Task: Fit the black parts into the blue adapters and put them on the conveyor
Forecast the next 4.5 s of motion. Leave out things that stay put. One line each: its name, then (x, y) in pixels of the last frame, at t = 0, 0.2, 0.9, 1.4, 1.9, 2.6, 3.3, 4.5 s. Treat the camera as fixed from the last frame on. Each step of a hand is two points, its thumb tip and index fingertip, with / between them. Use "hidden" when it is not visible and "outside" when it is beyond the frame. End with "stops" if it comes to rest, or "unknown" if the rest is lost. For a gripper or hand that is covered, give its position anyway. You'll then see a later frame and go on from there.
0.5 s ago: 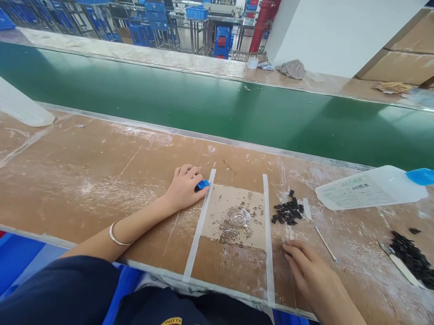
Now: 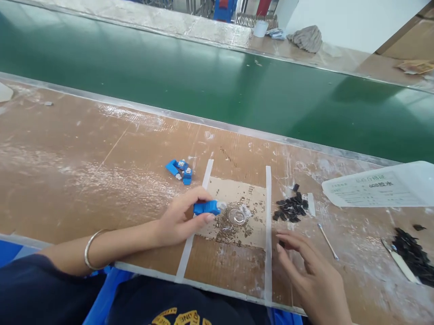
blue plastic adapter: (205, 209) (215, 216) (217, 212) (218, 229) (213, 239) (211, 233) hidden (145, 159)
small black plastic part: (281, 244) (253, 229) (241, 219) (244, 231) (227, 237) (214, 234) hidden hidden
small black plastic part: hidden hidden hidden hidden hidden hidden (278, 219) (261, 228)
left hand: (213, 215)/(213, 209) (217, 216)/(217, 214) (217, 209)/(215, 211) (217, 227)/(225, 221) (210, 236)/(217, 230) (214, 224)/(222, 223) (146, 154)/(149, 152) unknown
right hand: (280, 247)/(276, 239) (257, 235)/(255, 221) (243, 224)/(240, 211) (246, 236)/(258, 240) (230, 244)/(233, 243) (251, 249)/(246, 228) (280, 223)/(280, 214) (262, 236)/(257, 223)

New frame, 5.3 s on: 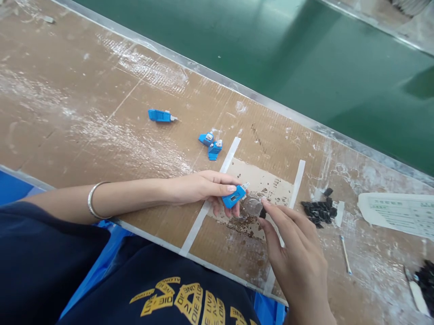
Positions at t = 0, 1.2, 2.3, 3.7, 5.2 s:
blue plastic adapter: (234, 196) (234, 222) (227, 228) (156, 122) (156, 122)
blue plastic adapter: (206, 139) (206, 139) (206, 139) (208, 141) (230, 230)
small black plastic part: (263, 212) (278, 231) (241, 226) hidden hidden
small black plastic part: hidden hidden hidden (312, 227) (259, 231)
left hand: (244, 192)/(248, 200) (247, 226)/(247, 217) (241, 230)/(238, 217) (208, 145)/(218, 137) (240, 240)/(247, 214)
right hand: (266, 218)/(262, 204) (284, 235)/(288, 222) (229, 249)/(236, 227) (316, 229)/(307, 222) (256, 241)/(263, 230)

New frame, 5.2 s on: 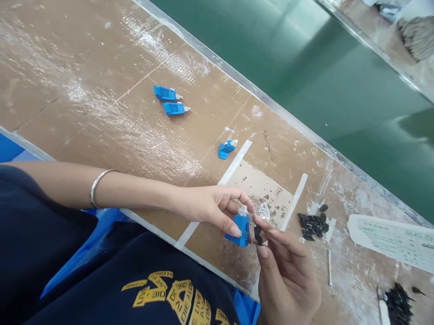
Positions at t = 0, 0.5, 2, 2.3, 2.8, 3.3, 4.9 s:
blue plastic adapter: (239, 228) (236, 229) hidden hidden (187, 106) stops
small black plastic part: (259, 235) (250, 232) hidden hidden (189, 110) stops
small black plastic part: hidden hidden (299, 221) (289, 223) (290, 222) (288, 220) hidden
left hand: (250, 240)/(253, 216) (246, 243)/(255, 219) (198, 110)/(202, 105) (202, 117)/(208, 109) (228, 153)/(231, 150) (232, 163)/(231, 150) (227, 160)/(230, 157)
right hand: (258, 243)/(268, 234) (248, 243)/(248, 239) (301, 225)/(298, 222) (298, 231)/(290, 228) (296, 229)/(288, 223) (292, 228)/(285, 223) unknown

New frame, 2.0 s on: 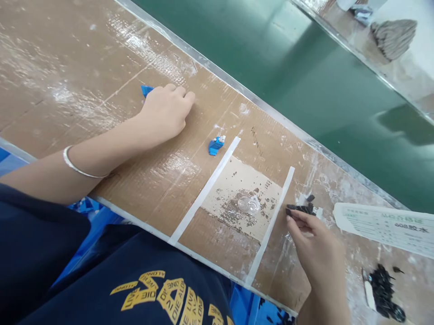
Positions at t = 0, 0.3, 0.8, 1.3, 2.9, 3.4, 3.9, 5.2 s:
blue plastic adapter: (216, 145) (216, 145) (217, 146) (217, 153) (216, 154) (216, 151) (230, 175) (233, 223)
small black plastic part: (289, 212) (279, 214) (279, 213) (278, 211) hidden (285, 228) (274, 218) (260, 226)
left hand: (187, 109)/(191, 105) (191, 116)/(197, 108) (217, 149)/(221, 147) (222, 159)/(220, 147) (217, 157)/(220, 154) (220, 154)/(222, 150) (233, 181)/(236, 180) (235, 233)/(253, 201)
right hand: (290, 215)/(288, 213) (287, 220)/(280, 219) (284, 218)/(278, 214) (281, 218)/(275, 214) unknown

